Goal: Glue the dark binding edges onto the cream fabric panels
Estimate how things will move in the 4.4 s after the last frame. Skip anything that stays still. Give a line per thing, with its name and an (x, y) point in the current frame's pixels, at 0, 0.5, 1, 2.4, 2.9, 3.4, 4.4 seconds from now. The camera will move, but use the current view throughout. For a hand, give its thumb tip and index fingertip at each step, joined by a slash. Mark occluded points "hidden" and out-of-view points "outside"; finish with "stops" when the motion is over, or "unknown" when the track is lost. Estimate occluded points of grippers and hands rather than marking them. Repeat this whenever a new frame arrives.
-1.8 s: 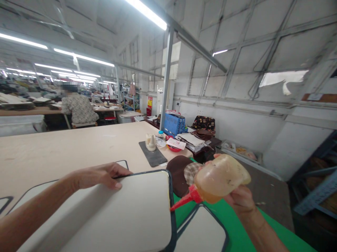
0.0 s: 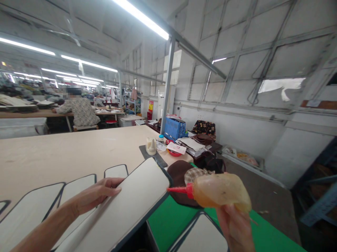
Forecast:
glue squeeze bottle with red nozzle: (217, 191) (212, 191) (203, 196) (197, 219) (202, 200) (193, 191) (181, 187)
cream fabric panel with dark binding: (121, 209) (128, 208) (131, 209) (122, 219) (128, 206) (142, 210) (142, 212)
left hand: (123, 191)/(136, 184) (129, 190)/(139, 183) (132, 186)/(139, 184) (131, 179)/(132, 182) (132, 175)/(128, 178) (141, 192)/(146, 183) (144, 193)/(149, 183)
right hand: (226, 197)/(230, 177) (218, 196)/(227, 180) (211, 201)/(218, 185) (207, 225)/(209, 196) (209, 206)/(204, 185) (198, 201)/(204, 180) (185, 194)/(190, 177)

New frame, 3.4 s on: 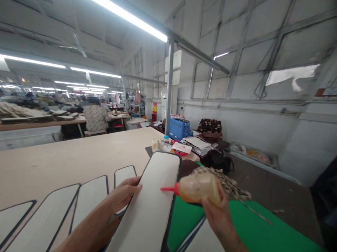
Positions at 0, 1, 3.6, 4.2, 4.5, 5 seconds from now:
glue squeeze bottle with red nozzle: (197, 188) (186, 184) (249, 200) (319, 245) (320, 247) outside
cream fabric panel with dark binding: (204, 240) (204, 240) (204, 240) outside (217, 246) (203, 222)
left hand: (148, 189)/(153, 182) (151, 190)/(155, 182) (200, 247)/(198, 230) (207, 244)/(201, 221) (205, 217)/(203, 220) (194, 195)/(191, 196)
right hand: (202, 197)/(208, 177) (190, 191)/(195, 175) (260, 196)/(254, 193) outside/(324, 233) outside/(334, 240) outside/(294, 248)

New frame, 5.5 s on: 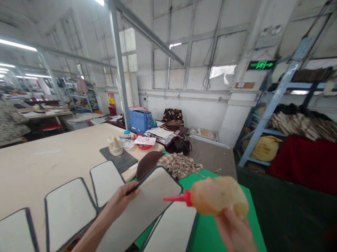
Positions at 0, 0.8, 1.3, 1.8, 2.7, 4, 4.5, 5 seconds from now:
glue squeeze bottle with red nozzle: (216, 196) (211, 169) (217, 173) (221, 173) (223, 186) (218, 181) (212, 183) (208, 185)
cream fabric panel with dark binding: (138, 213) (112, 229) (113, 228) (114, 227) (118, 224) (135, 201) (136, 203) (133, 207)
left hand: (144, 190)/(142, 191) (142, 208)/(151, 208) unknown
right hand: (225, 203)/(223, 183) (225, 171)/(205, 143) (231, 179)/(212, 147) (234, 181)/(223, 150) (234, 190)/(222, 162) (227, 186)/(231, 168) (219, 189)/(224, 168) (215, 191)/(219, 170)

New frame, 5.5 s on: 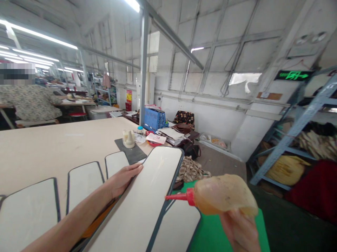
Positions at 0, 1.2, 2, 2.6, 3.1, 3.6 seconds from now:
glue squeeze bottle with red nozzle: (221, 195) (213, 212) (208, 212) (208, 213) (211, 213) (212, 194)
cream fabric panel with dark binding: (143, 202) (136, 207) (136, 206) (137, 196) (137, 182) hidden
left hand: (148, 168)/(149, 166) (144, 162)/(144, 163) (146, 161)/(144, 162) (141, 157)/(141, 159) (130, 157)/(133, 156) unknown
right hand: (229, 203)/(232, 182) (223, 222)/(222, 192) (219, 222)/(216, 189) (218, 224)/(215, 192) (220, 222)/(222, 195) (224, 196)/(217, 185)

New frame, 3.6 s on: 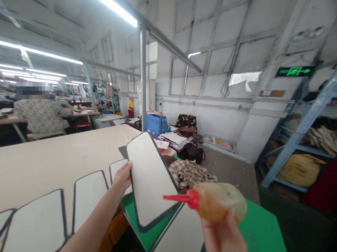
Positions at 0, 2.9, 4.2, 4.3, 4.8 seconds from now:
glue squeeze bottle with red nozzle: (216, 202) (201, 214) (230, 185) (231, 186) (236, 195)
cream fabric panel with dark binding: (183, 232) (146, 190) (130, 218) (128, 217) (124, 218)
right hand: (229, 205)/(221, 192) (214, 210)/(201, 205) (244, 191)/(234, 169) (246, 194)/(234, 170) (248, 203)/(232, 178)

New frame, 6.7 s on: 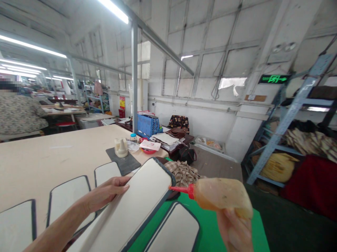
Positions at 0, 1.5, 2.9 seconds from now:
glue squeeze bottle with red nozzle: (219, 195) (203, 209) (198, 224)
cream fabric panel with dark binding: (129, 208) (120, 229) (122, 216)
left hand: (132, 188)/(144, 180) (137, 184)/(140, 185) (132, 174)/(129, 176)
right hand: (226, 202)/(235, 188) (209, 217)/(214, 193) (205, 228)/(202, 205)

